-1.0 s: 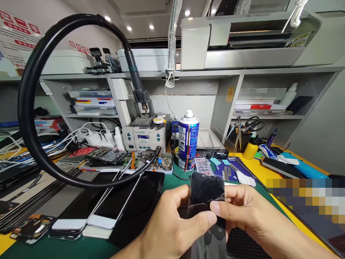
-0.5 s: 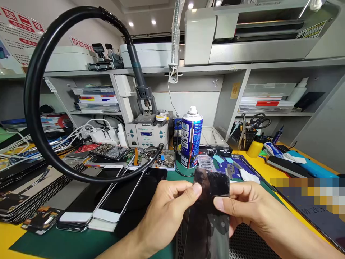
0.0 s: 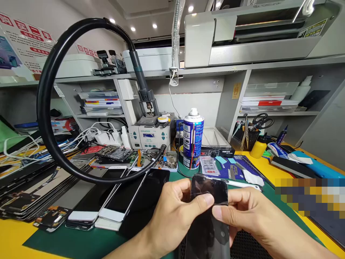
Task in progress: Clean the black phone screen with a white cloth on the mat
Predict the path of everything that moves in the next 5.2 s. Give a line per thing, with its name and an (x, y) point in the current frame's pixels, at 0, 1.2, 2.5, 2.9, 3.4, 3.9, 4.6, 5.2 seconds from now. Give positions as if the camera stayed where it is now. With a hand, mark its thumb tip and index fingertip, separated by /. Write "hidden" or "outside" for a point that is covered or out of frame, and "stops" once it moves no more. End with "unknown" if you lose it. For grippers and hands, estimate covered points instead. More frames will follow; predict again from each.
black phone screen with clear film: (210, 226) (210, 230) (208, 239) (207, 242) (211, 230) (209, 230) (212, 221) (215, 226)
left hand: (214, 195)/(209, 201) (200, 177)/(189, 203) (212, 188)/(205, 202) (212, 192)/(208, 204) (196, 173)/(206, 187) (202, 185)/(191, 202) (212, 200)/(211, 211) (216, 207)/(206, 220)
right hand: (211, 210)/(220, 227) (210, 211)/(228, 226) (207, 224)/(231, 238) (205, 224)/(232, 236) (209, 206)/(220, 230) (209, 208)/(225, 230) (214, 200)/(211, 195) (225, 185)/(226, 202)

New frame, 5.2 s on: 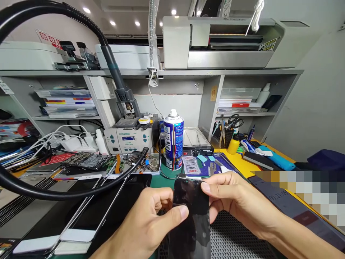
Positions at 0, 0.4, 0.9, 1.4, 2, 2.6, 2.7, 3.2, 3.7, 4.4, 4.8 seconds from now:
black phone screen with clear film: (190, 227) (188, 224) (194, 222) (200, 218) (201, 216) (202, 217) (201, 212) (200, 205) (193, 201) (187, 193) (184, 191)
left hand: (191, 208)/(183, 222) (190, 202)/(186, 213) (194, 207)/(178, 229) unknown
right hand: (200, 184)/(201, 201) (202, 173)/(196, 198) (193, 196)/(207, 216) (196, 193)/(209, 211) (197, 189)/(208, 207) (198, 188)/(211, 205) (198, 186)/(212, 204) (200, 182)/(207, 198) (191, 207)/(198, 214) (198, 186)/(206, 217) (196, 205)/(205, 216)

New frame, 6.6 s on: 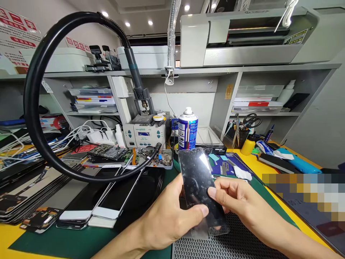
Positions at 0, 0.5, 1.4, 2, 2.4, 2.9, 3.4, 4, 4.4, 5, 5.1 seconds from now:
black phone screen with clear film: (202, 190) (202, 186) (207, 175) (207, 176) (207, 177) (205, 178) (204, 178) (205, 178) (203, 183) (197, 181) (197, 182)
left hand: (211, 209)/(210, 182) (201, 180)/(206, 195) (198, 178)/(200, 208) (202, 196)/(195, 207) (207, 192)/(200, 209) (210, 200)/(208, 211) (213, 188)/(217, 209) (221, 214)/(223, 205) (202, 183)/(203, 197) (195, 179)/(183, 198) (195, 179)/(183, 198)
right hand: (207, 191)/(229, 204) (208, 186)/(226, 202) (214, 175)/(228, 195) (213, 175)/(232, 195) (212, 176)/(229, 196) (213, 175)/(227, 197) (212, 177)/(227, 198) (213, 175)/(226, 198) (210, 180)/(221, 198) (205, 189)/(209, 211) (206, 191)/(208, 213)

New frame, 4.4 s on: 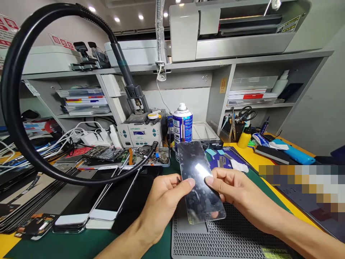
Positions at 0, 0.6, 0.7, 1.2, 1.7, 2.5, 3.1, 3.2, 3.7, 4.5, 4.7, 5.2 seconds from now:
black phone screen with clear film: (199, 179) (193, 177) (193, 178) (196, 179) (195, 178) (195, 178) (194, 175) (193, 175) (202, 172) (203, 172) (201, 173) (198, 174)
left hand: (197, 179)/(199, 193) (191, 175)/(180, 195) (191, 175)/(180, 195) (191, 176)/(182, 199) (191, 178)/(181, 200) (191, 180)/(183, 202) (189, 178)/(182, 199) (190, 179)/(184, 199) (203, 185)/(206, 208) (208, 204)/(211, 206) (200, 185)/(191, 206) (194, 181)/(174, 201)
right hand: (205, 176)/(217, 192) (200, 185)/(206, 206) (201, 187)/(205, 208) (202, 200)/(205, 214) (211, 213)/(208, 218) (218, 207)/(224, 218) (213, 208)/(223, 209) (215, 209)/(225, 206) (211, 181)/(226, 192) (210, 184)/(228, 195) (209, 185)/(223, 194) (206, 196)/(207, 187)

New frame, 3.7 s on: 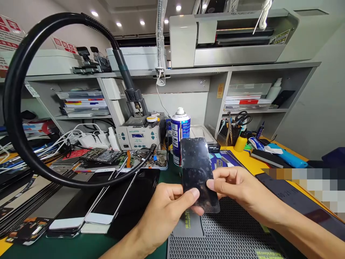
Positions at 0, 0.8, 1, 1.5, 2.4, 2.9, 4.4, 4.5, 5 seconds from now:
black phone screen with clear film: (198, 175) (199, 175) (198, 176) (195, 177) (198, 179) (201, 180) (210, 191) stops
left hand: (199, 188)/(202, 211) (203, 207)/(207, 209) (196, 188)/(187, 209) (190, 185)/(171, 204) (194, 189)/(176, 210) (196, 190)/(176, 210) (210, 205)/(193, 230) (210, 205)/(194, 229) (207, 204)/(198, 227)
right hand: (207, 184)/(222, 195) (206, 187)/(223, 198) (205, 188)/(219, 197) (202, 199)/(204, 190) (198, 186)/(213, 191) (209, 175)/(217, 186) (224, 165)/(230, 165) (226, 164)/(231, 167) (229, 155)/(224, 164)

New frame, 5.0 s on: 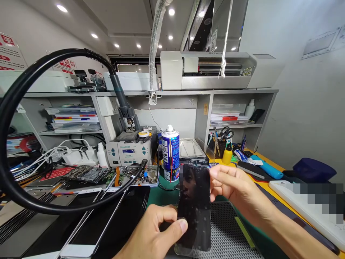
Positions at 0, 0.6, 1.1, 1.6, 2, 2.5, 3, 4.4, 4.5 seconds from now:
black phone screen with clear film: (195, 209) (195, 211) (193, 202) (185, 213) (187, 219) (190, 231) (188, 239) (190, 252) (190, 254)
left hand: (192, 221)/(185, 248) (191, 222)/(182, 245) (184, 212)/(174, 233) (180, 208)/(172, 224) (171, 196)/(165, 223) (177, 201)/(172, 204) (180, 207)/(174, 204) (185, 216)/(180, 218) (182, 211)/(180, 219)
right hand: (210, 170)/(208, 179) (209, 172)/(213, 184) (199, 191)/(212, 199) (195, 201)/(208, 210) (194, 205)/(210, 212) (194, 216)/(210, 220) (191, 226)/(211, 225) (199, 247)/(212, 236) (198, 246)/(212, 237)

